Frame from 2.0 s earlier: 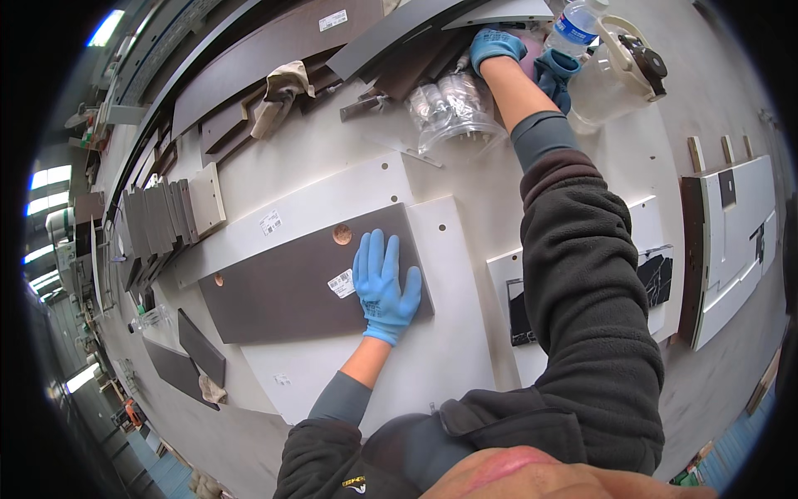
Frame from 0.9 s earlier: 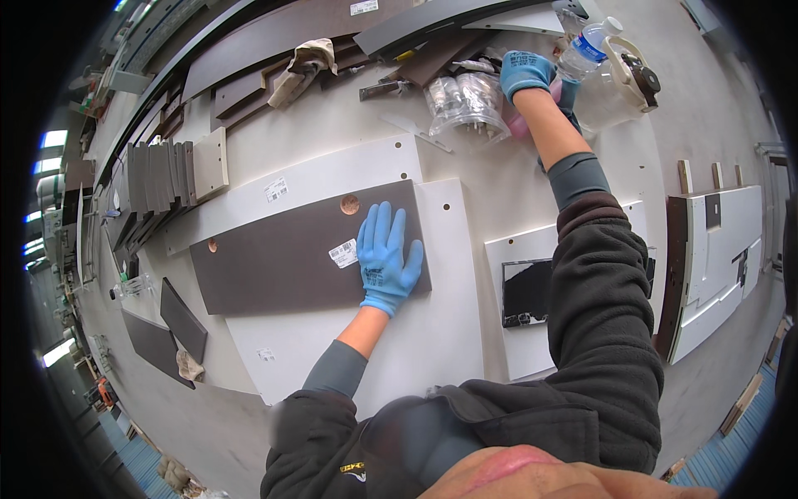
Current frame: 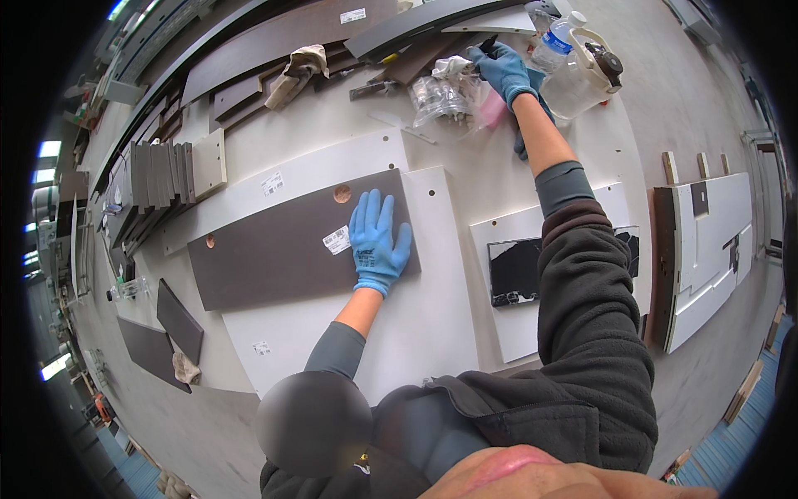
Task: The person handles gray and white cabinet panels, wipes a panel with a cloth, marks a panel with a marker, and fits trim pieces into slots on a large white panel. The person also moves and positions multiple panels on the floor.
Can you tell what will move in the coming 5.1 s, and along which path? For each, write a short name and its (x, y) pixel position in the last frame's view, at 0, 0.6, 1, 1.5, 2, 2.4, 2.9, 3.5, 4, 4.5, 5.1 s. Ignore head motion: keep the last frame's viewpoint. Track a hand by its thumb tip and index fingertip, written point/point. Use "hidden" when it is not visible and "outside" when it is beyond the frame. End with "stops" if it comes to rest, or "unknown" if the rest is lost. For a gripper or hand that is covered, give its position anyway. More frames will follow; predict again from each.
black marker pen: (486, 46) (509, 72) (488, 63) (471, 67) (463, 47) (476, 52) (471, 50) (491, 59) (494, 50) stops
long dark gray panel: (413, 27) (413, 27) (413, 27) (396, 18) (406, 28) (410, 28) (419, 35) (420, 24) (400, 10) (423, 24) hidden
long gray panel with white label: hidden hidden hidden hidden hidden hidden hidden (468, 35) (464, 50) (466, 42) (445, 27)
left hand: (404, 227)/(389, 198) (400, 210)/(389, 193) (399, 67)/(387, 73) (380, 56)/(378, 55) (373, 49)/(372, 60) (373, 53)/(371, 61) (363, 72)/(364, 73) (431, 69)/(417, 34) outside/(417, 7) (384, 21)/(395, 35) (417, 50)/(416, 15)
right hand: (467, 49)/(472, 54) (503, 63)/(496, 59) (482, 51)/(476, 61) (462, 58)/(466, 68) (457, 57)/(470, 53) (470, 65)/(481, 62) (467, 64)/(475, 61) (477, 70)/(482, 77) (473, 57)/(480, 59) (475, 46)/(483, 48) (472, 55)/(479, 54)

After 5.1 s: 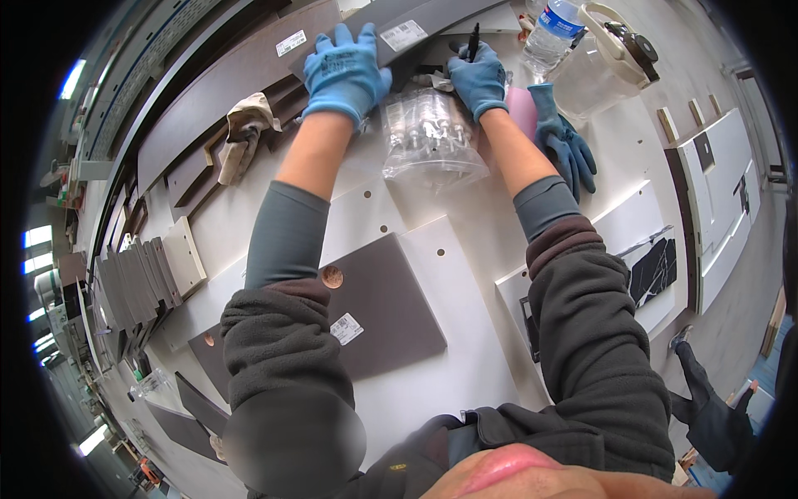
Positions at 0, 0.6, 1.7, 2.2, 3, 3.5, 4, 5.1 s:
black marker pen: (474, 45) (439, 49) (511, 142) (489, 319) outside outside outside (179, 449)
black marker cap: hidden hidden hidden (405, 347) outside hidden hidden hidden
long gray panel with white label: (409, 30) (409, 33) (430, 60) (430, 60) (430, 60) (430, 60) hidden hidden
left hand: (380, 68)/(367, 23) (377, 68)/(365, 25) (442, 174)/(443, 157) (376, 350)/(393, 316) outside outside outside (200, 460)/(205, 458)
right hand: (450, 57)/(457, 54) (436, 70)/(444, 63) (473, 177)/(483, 173) (456, 359)/(462, 340) outside outside outside (180, 452)/(180, 448)

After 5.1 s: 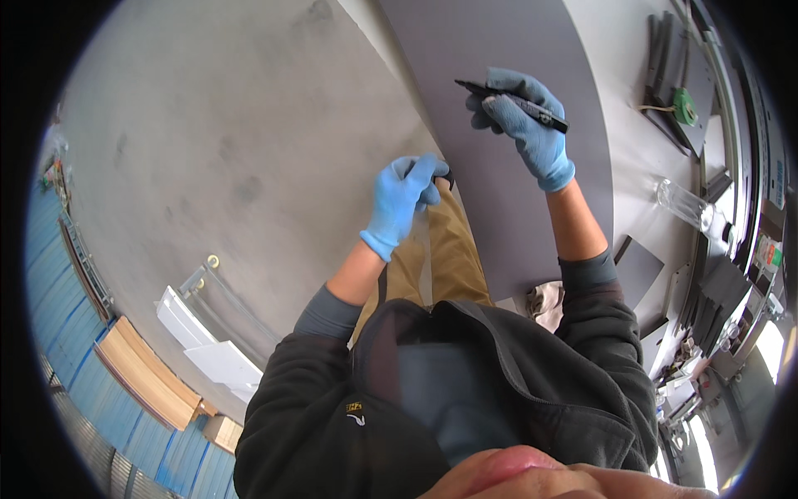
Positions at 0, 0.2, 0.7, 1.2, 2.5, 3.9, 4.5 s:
black marker pen: (514, 106) (480, 68) (455, 66) (448, 64) (443, 62) (466, 96) (460, 106)
left hand: (435, 155)/(442, 172) (437, 130)/(435, 155) (448, 133)/(432, 157) (449, 137)/(436, 160) (451, 139)/(431, 163) stops
right hand: (494, 97)/(485, 78) (457, 61)/(454, 46) (425, 68)/(430, 53) (422, 67)/(428, 50) (418, 65)/(426, 48) (437, 100)/(446, 84) (431, 104)/(438, 90)

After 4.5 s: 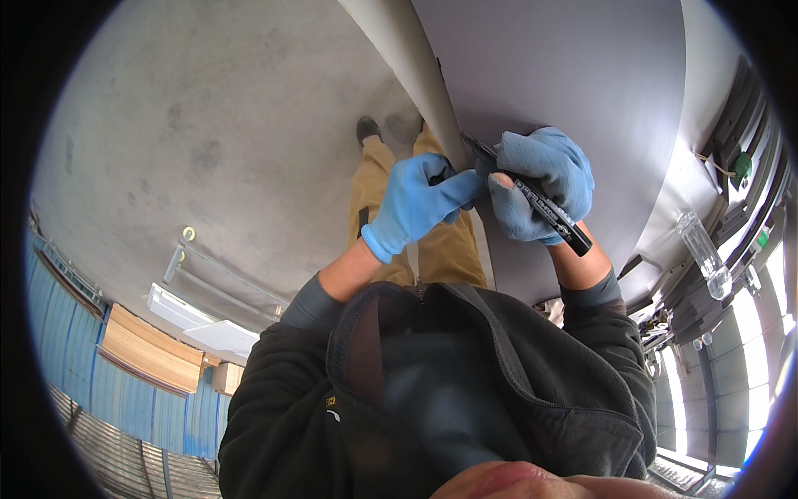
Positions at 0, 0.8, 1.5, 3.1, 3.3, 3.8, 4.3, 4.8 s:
black marker pen: (530, 193) (530, 167) (532, 169) (525, 34) (521, 34) (500, 15) (506, 18) (496, 8)
right hand: (480, 170)/(497, 151) (479, 146)/(505, 122) (482, 141)/(503, 126) (467, 14)/outside (446, 19)/outside (456, 7)/outside (456, 8)/outside (430, 4)/outside

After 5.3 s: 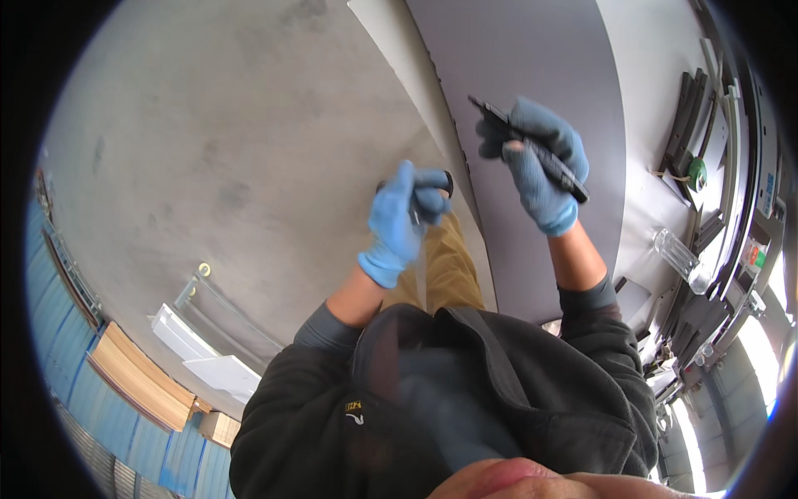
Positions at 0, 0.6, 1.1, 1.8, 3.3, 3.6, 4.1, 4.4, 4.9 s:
black marker pen: (530, 147) (529, 453) outside outside (618, 436) (634, 435) (639, 415) (634, 398) (653, 374)
black marker cap: (415, 215) (415, 302) (399, 278) (454, 330) (554, 360) (571, 354) (593, 347) hidden hidden
left hand: (415, 167)/(442, 178) (359, 362)/(463, 174) (368, 209)/(439, 201) (453, 322)/(463, 319) (575, 367)/(571, 357) (580, 352)/(565, 351) (596, 353)/(599, 334) (590, 339)/(592, 323) (583, 333)/(583, 314)
right hand: (502, 145)/(508, 110) (499, 337)/(500, 290) (444, 397)/(463, 375) (478, 366)/(471, 344) (588, 345)/(579, 341) (589, 354)/(579, 353) (616, 341)/(605, 339) (605, 336)/(593, 335) (654, 371)/(647, 365)

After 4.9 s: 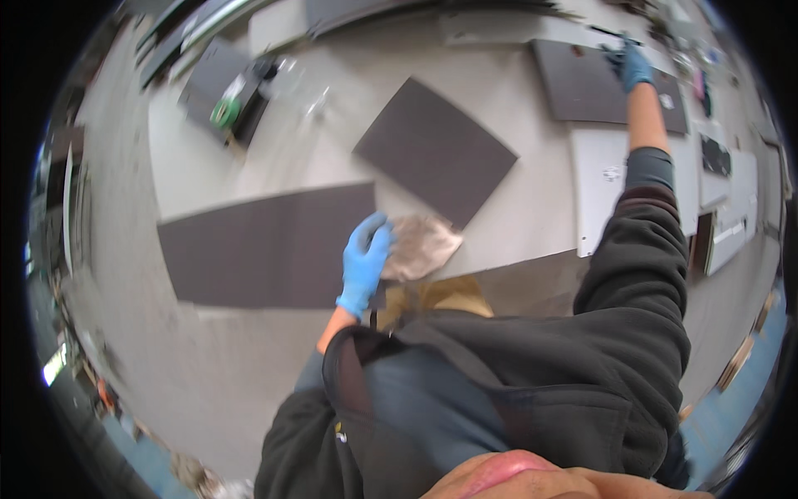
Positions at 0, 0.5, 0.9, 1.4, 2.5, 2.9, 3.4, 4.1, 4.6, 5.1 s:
black marker pen: (614, 34) hidden hidden hidden outside outside outside outside hidden hidden
beige wiping cloth: (419, 247) (408, 241) (410, 238) (438, 208) (528, 176) stops
stained beige and brown rag: hidden hidden hidden hidden outside outside outside outside (640, 4) (592, 300)
left hand: (385, 232)/(382, 218) (347, 293)/(354, 290) (343, 307)/(352, 303) (356, 285)/(363, 277) (461, 126)/(458, 115) (464, 126)/(461, 113) (470, 119)/(466, 107) (471, 125)/(467, 109) (473, 122)/(467, 107) (503, 192)/(501, 177)
right hand: (613, 30)/(604, 43) (413, 276)/(397, 252) (412, 265)/(396, 250) (450, 211)/(448, 196) outside outside outside (605, 16)/(605, 4) (656, 18)/(657, 7) (607, 305)/(607, 302)

